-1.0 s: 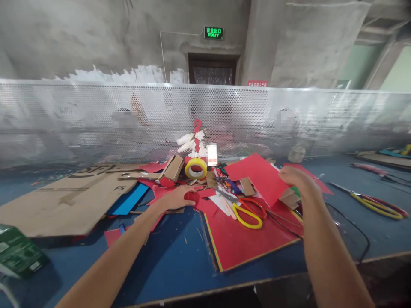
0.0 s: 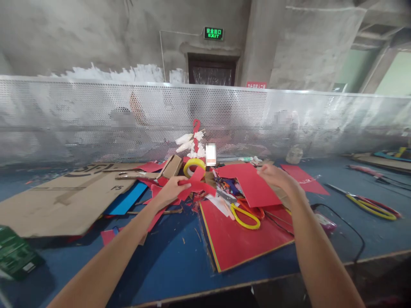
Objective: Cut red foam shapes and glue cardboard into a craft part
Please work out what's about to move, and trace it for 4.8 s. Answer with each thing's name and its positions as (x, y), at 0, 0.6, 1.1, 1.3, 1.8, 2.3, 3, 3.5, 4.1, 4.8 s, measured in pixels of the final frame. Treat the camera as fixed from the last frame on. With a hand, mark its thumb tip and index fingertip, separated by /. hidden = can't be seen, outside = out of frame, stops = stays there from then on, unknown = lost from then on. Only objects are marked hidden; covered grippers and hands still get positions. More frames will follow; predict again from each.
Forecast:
left hand: (193, 185)/(192, 185) (192, 189)/(194, 189) (188, 181)/(192, 176) (189, 184)/(193, 176) (189, 183)/(191, 177) (189, 185)/(192, 176) (190, 186)/(192, 176) (186, 188)/(192, 172) (185, 183)/(189, 178) (190, 184)/(188, 180)

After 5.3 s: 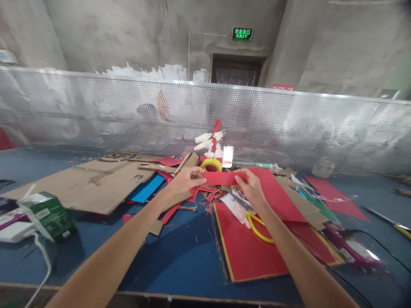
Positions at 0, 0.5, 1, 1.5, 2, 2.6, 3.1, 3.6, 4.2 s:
red foam strip: (220, 178) (220, 177) (214, 185) (216, 181) (214, 190) (210, 198) (208, 198) (206, 200) (209, 196)
left hand: (208, 181)/(206, 178) (208, 180)/(208, 178) (216, 189)/(221, 173) (218, 176)/(221, 175) (218, 175)/(221, 177) (222, 183)/(227, 178) (222, 184)/(227, 175) (219, 184)/(221, 174) (218, 182)/(214, 188)
right hand: (235, 176)/(235, 173) (235, 175)/(235, 173) (227, 183)/(228, 181) (219, 198)/(216, 191) (223, 181)/(216, 185) (227, 181)/(224, 181) (222, 182)/(221, 183) (221, 183)/(219, 183) (220, 184)/(218, 184)

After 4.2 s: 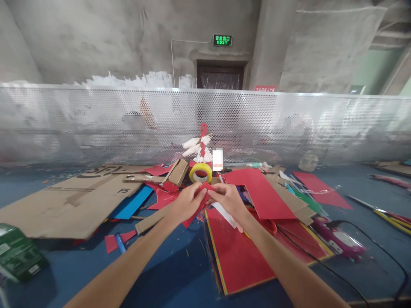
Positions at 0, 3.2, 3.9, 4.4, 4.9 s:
red foam strip: (197, 205) (180, 193) stops
left hand: (206, 189)/(203, 196) (190, 181)/(192, 183) stops

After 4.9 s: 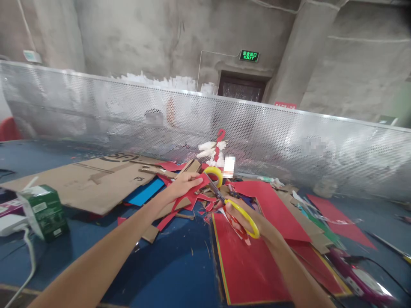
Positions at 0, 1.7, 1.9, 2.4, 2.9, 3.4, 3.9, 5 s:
red foam strip: (193, 192) (192, 191) (192, 203) (187, 212) (185, 214) (182, 176) (178, 203) (181, 201)
yellow-handled scissors: (232, 207) (237, 202) (250, 217) (259, 237) (260, 246) stops
pink pen: (244, 234) (244, 234) (244, 234) (244, 234) (244, 234) (248, 234) (227, 229) (222, 239)
brown cardboard strip: (173, 206) (173, 206) (173, 206) (173, 206) (173, 206) (173, 206) (165, 213) (178, 219)
left hand: (206, 181)/(205, 185) (204, 183)/(205, 187) (205, 195)/(201, 199) (198, 212)/(194, 215) (201, 215)/(197, 213) (191, 173)/(188, 175) (185, 204)/(184, 202) (186, 200)/(184, 202)
right hand: (223, 207)/(219, 209) (226, 202)/(231, 206) (242, 215)/(248, 212) (258, 241)/(262, 237) (244, 216)/(251, 220) (245, 227)/(250, 236) (221, 222)/(227, 235) (210, 219)/(212, 221)

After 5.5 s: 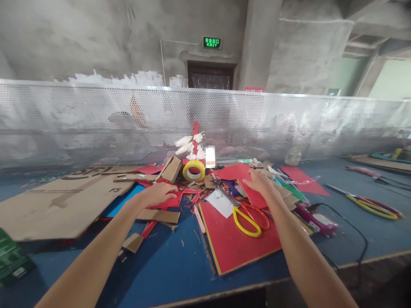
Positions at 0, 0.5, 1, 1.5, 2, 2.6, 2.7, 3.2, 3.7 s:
large red foam sheet: (249, 182) (252, 181) (247, 165) (215, 186) (204, 191) (203, 196) (204, 196) (207, 197) (201, 199)
red foam strip: (167, 201) (167, 201) (169, 197) (175, 196) (190, 201) (193, 201) (193, 201) (195, 206) (185, 205)
left hand: (175, 195)/(177, 194) (180, 193)/(178, 196) (179, 182)/(180, 185) (191, 178)/(187, 181) (194, 177)/(194, 178) (195, 178)/(190, 185) (196, 178)/(192, 184) (197, 181)/(192, 188) (197, 181)/(196, 183)
right hand: (243, 180)/(247, 174) (251, 182)/(254, 173) (254, 163)/(250, 160) (224, 172)/(219, 163) (213, 181)/(208, 168) (212, 174)/(223, 158) (209, 176)/(224, 157) (209, 180)/(215, 161) (214, 175)/(216, 158)

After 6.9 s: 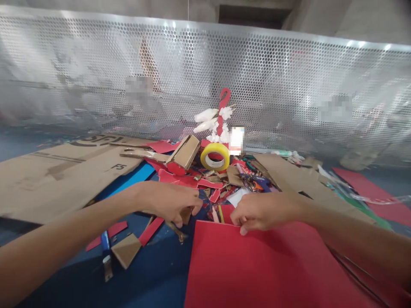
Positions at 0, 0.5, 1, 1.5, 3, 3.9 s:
large red foam sheet: (257, 264) (266, 258) (250, 245) (250, 239) (252, 251) (248, 252)
pink pen: (215, 216) (214, 222) (206, 185) stops
brown cardboard strip: (182, 215) (164, 185) (160, 177) stops
left hand: (176, 226)/(191, 219) (212, 222)/(218, 225) (200, 186)/(201, 190) (199, 216)/(209, 211) (199, 217)/(212, 211) (194, 214)/(211, 208)
right hand: (243, 238)/(248, 237) (248, 231)/(253, 232) (235, 227)/(238, 227) (236, 221)/(234, 219) (238, 221)/(231, 216) (238, 218)/(220, 210)

